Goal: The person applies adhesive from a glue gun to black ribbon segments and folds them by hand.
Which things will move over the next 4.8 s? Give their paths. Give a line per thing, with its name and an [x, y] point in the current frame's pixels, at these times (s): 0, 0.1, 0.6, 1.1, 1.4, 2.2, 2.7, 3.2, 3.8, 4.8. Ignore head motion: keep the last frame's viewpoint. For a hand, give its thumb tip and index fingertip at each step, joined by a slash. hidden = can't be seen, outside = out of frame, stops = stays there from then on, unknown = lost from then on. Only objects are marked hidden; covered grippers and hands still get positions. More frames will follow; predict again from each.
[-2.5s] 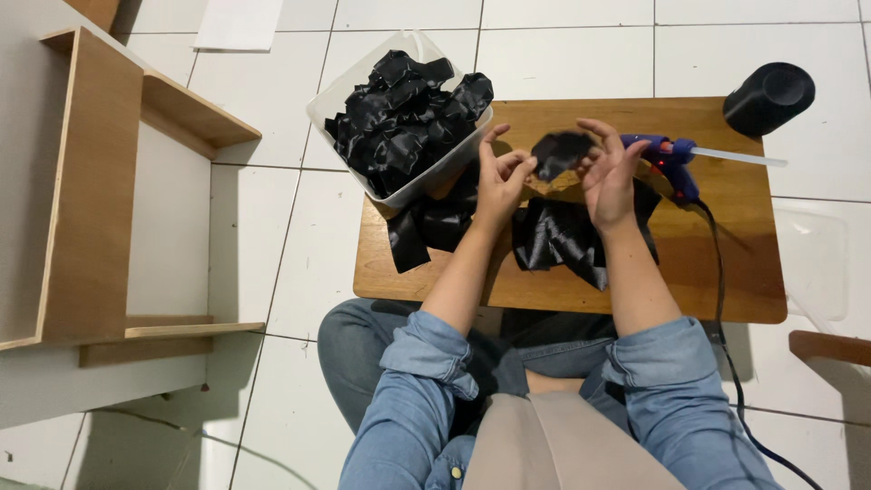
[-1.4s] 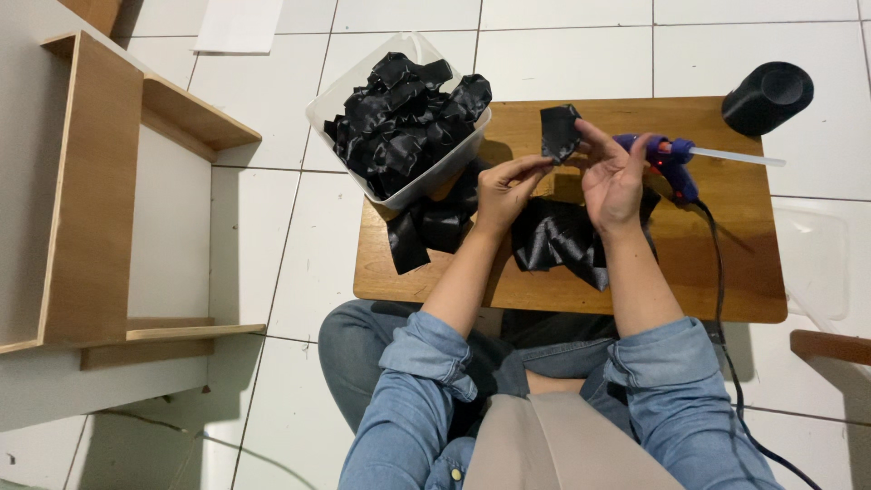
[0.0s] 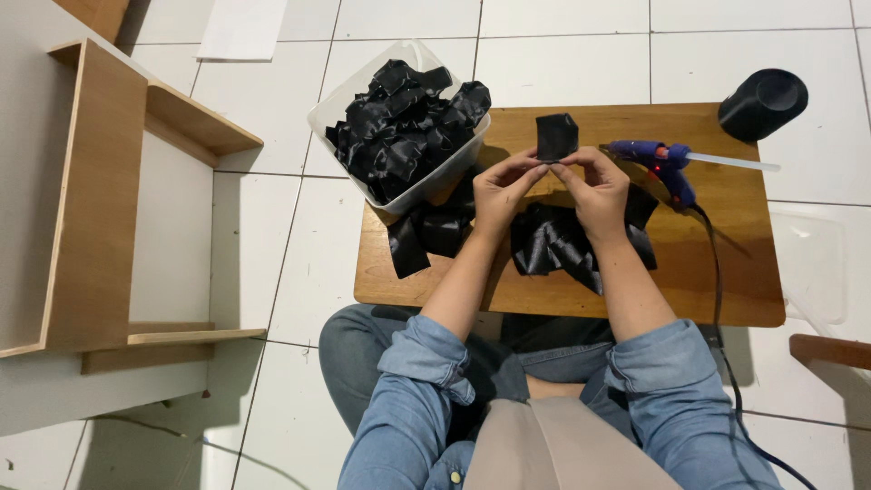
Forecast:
folded black ribbon piece: [557, 137] [556, 139] [549, 145] [553, 152] [547, 158] [555, 150] [548, 154] [552, 153] [534, 150] hidden
left hand: [550, 167]/[541, 159] [547, 168]/[538, 161] [538, 166]/[518, 145] [539, 166]/[512, 141] [537, 169]/[511, 145] [535, 166]/[501, 137] [540, 171]/[494, 128] [537, 170]/[513, 134] [532, 158]/[522, 138] [483, 195]/[480, 182]
right hand: [548, 165]/[560, 161] [547, 165]/[559, 162] [546, 164]/[563, 162] [549, 165]/[577, 168] [548, 167]/[572, 165] [556, 164]/[586, 150] [550, 169]/[575, 143] [556, 169]/[586, 138] [614, 146]/[612, 128] [602, 146]/[614, 133]

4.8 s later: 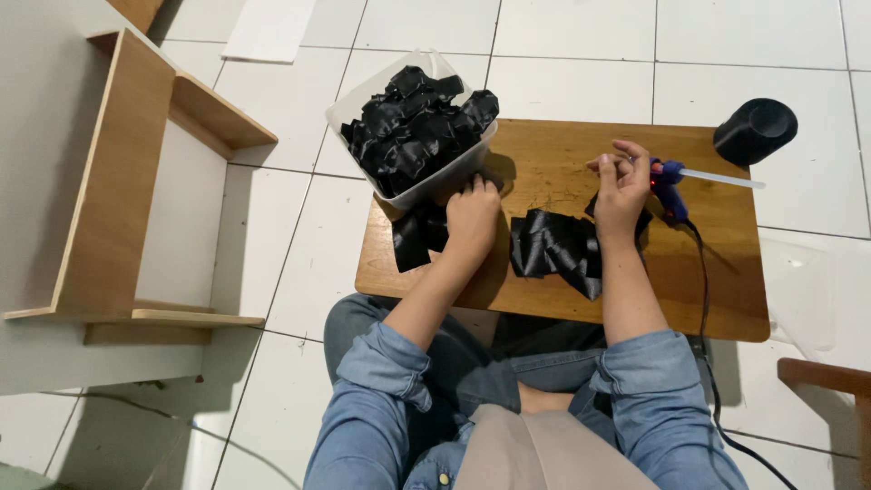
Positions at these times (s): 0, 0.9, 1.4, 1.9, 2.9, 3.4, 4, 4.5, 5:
black satin ribbon segment: hidden [540, 157] [547, 164] [546, 172] [548, 178] [546, 176] [543, 171] [543, 166] [539, 164]
purple hot glue gun: [663, 177] [663, 177] [655, 172] [658, 174] [659, 167] [662, 165] [651, 157] [634, 145] [636, 154]
left hand: [487, 198]/[486, 186] [530, 163]/[534, 154] [538, 161]/[532, 147] [537, 166]/[530, 158] [539, 171]/[536, 164] [538, 171]/[536, 165] [533, 167]/[532, 160] [532, 160]/[528, 154] [527, 157]/[526, 152]
right hand: [602, 157]/[614, 145] [656, 224]/[693, 224] [626, 197]/[668, 166] [639, 191]/[667, 192] [638, 185]/[671, 188] [640, 184]/[671, 189] [626, 177]/[652, 187] [597, 162]/[620, 161] [611, 173]/[632, 170]

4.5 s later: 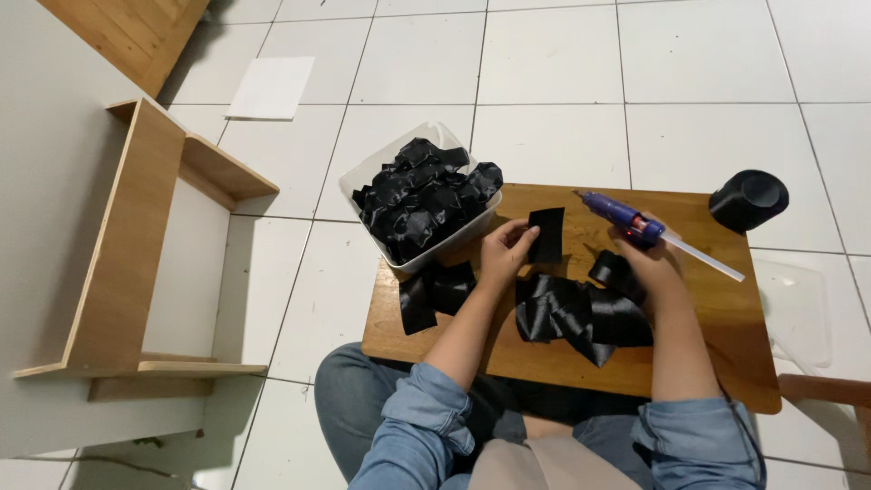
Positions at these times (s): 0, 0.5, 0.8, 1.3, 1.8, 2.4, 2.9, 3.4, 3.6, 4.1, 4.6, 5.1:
black satin ribbon segment: [546, 235] [542, 232] [541, 233] [544, 234] [543, 235] [534, 222] [534, 219] [532, 219] [532, 218] [533, 216] [540, 218] [545, 222]
purple hot glue gun: [633, 222] [634, 226] [635, 233] [632, 233] [628, 233] [625, 240] [619, 245] [620, 245] [619, 245] [614, 248] [641, 230] [643, 231]
left hand: [536, 230]/[531, 223] [530, 226]/[529, 220] [528, 228]/[525, 223] [532, 229]/[531, 225] [532, 231]/[531, 225] [517, 220]/[516, 217] [517, 225]/[517, 224] [516, 221]/[514, 219] [519, 218]/[518, 216] [518, 217]/[517, 213] [524, 220]/[516, 205] [531, 221]/[527, 212]
right hand: [598, 235]/[620, 231] [611, 242]/[631, 238] [609, 239]/[636, 234] [601, 242]/[625, 235] [600, 244]/[623, 243] [596, 246]/[622, 245] [592, 253]/[618, 247] [597, 257]/[618, 249] [593, 258]/[615, 253] [602, 261]/[616, 249] [623, 239]/[648, 234] [636, 267]/[686, 264]

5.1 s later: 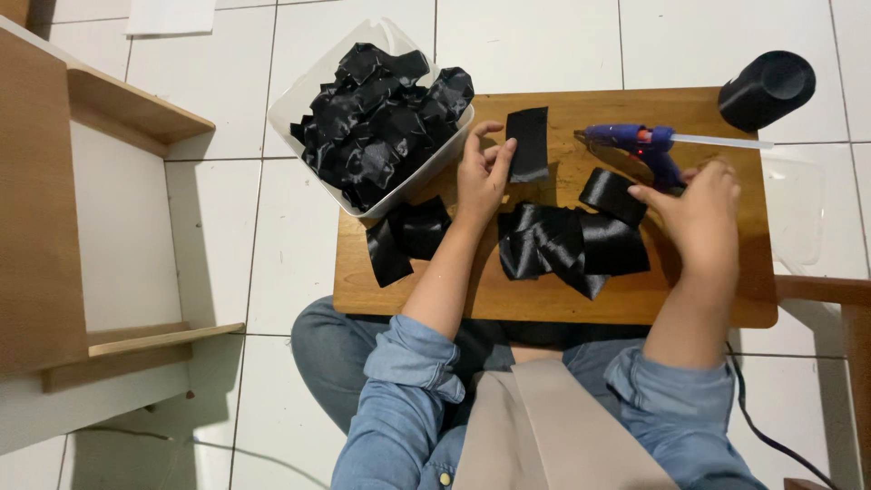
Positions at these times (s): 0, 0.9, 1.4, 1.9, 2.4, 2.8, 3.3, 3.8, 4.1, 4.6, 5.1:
black satin ribbon segment: [527, 144] [533, 141] [542, 131] [545, 129] [545, 127] [542, 129] [543, 132] [535, 148] [515, 154] [535, 172] [526, 185]
left hand: [510, 145]/[504, 133] [502, 146]/[493, 128] [530, 166]/[529, 154] [536, 170]/[531, 151] [543, 171]/[533, 150] [542, 170]/[531, 151] [542, 170]/[532, 149] [523, 162]/[498, 135] [510, 147]/[504, 139] [540, 161]/[533, 151] [516, 152]/[523, 161]
right hand: [634, 188]/[691, 179] [554, 169]/[551, 162] [554, 165]/[559, 154] [548, 156]/[556, 148] [547, 154]/[557, 148] [547, 151]/[578, 135] [536, 159]/[542, 155] [531, 170]/[536, 170] [522, 186]/[527, 170] [547, 157]/[555, 149] [545, 169]/[534, 165]

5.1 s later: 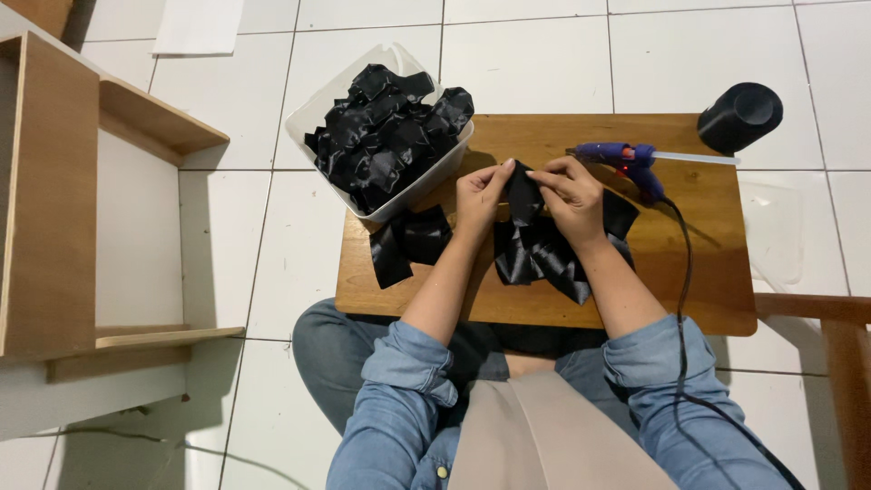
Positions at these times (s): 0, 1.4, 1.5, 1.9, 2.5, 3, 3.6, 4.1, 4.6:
black satin ribbon segment: [523, 192] [524, 205] [524, 209] [524, 214] [546, 165] [549, 160] [568, 147] [571, 144] [514, 162]
left hand: [514, 162]/[521, 170] [532, 178]/[534, 177] [532, 180]/[534, 179] [532, 184]/[532, 179] [504, 171]/[508, 175] [511, 173]/[502, 175] [519, 176]/[509, 179] [523, 182]/[526, 148] [522, 169]/[508, 173]
right hand: [540, 177]/[530, 172] [529, 198]/[534, 190] [531, 198]/[536, 192] [529, 199]/[538, 193] [563, 162]/[571, 166] [567, 161]/[577, 161] [576, 158]/[587, 151] [569, 162]/[579, 157] [518, 193]/[529, 177]

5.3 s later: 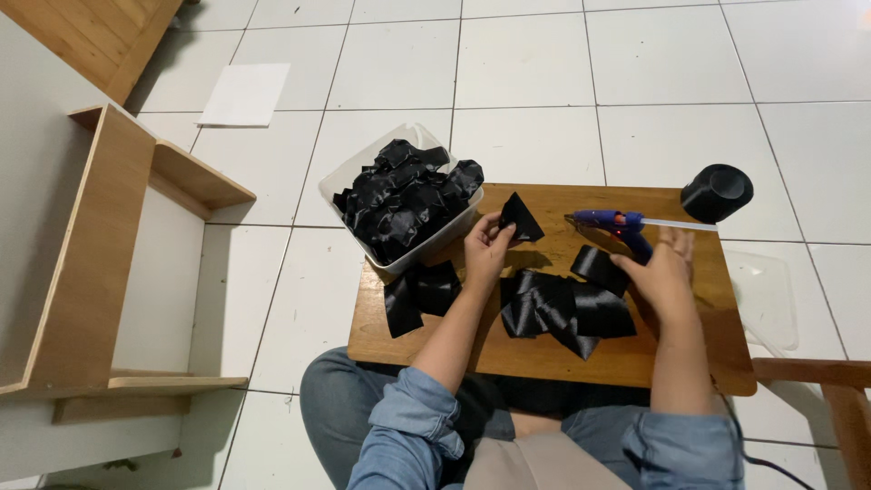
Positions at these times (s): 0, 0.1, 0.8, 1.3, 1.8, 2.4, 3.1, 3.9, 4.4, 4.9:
purple hot glue gun: [619, 225] [619, 224] [623, 207] [624, 216] [608, 226] [591, 231] [589, 231] [598, 230] [596, 236] [586, 239]
right hand: [608, 249]/[657, 240] [603, 257]/[638, 225] [599, 229]/[606, 222] [602, 238]/[603, 224] [582, 236]/[603, 235] [562, 240]/[583, 241] [562, 239]/[582, 244] [571, 238]/[594, 246] [572, 247]/[593, 241] [566, 254]/[586, 244]

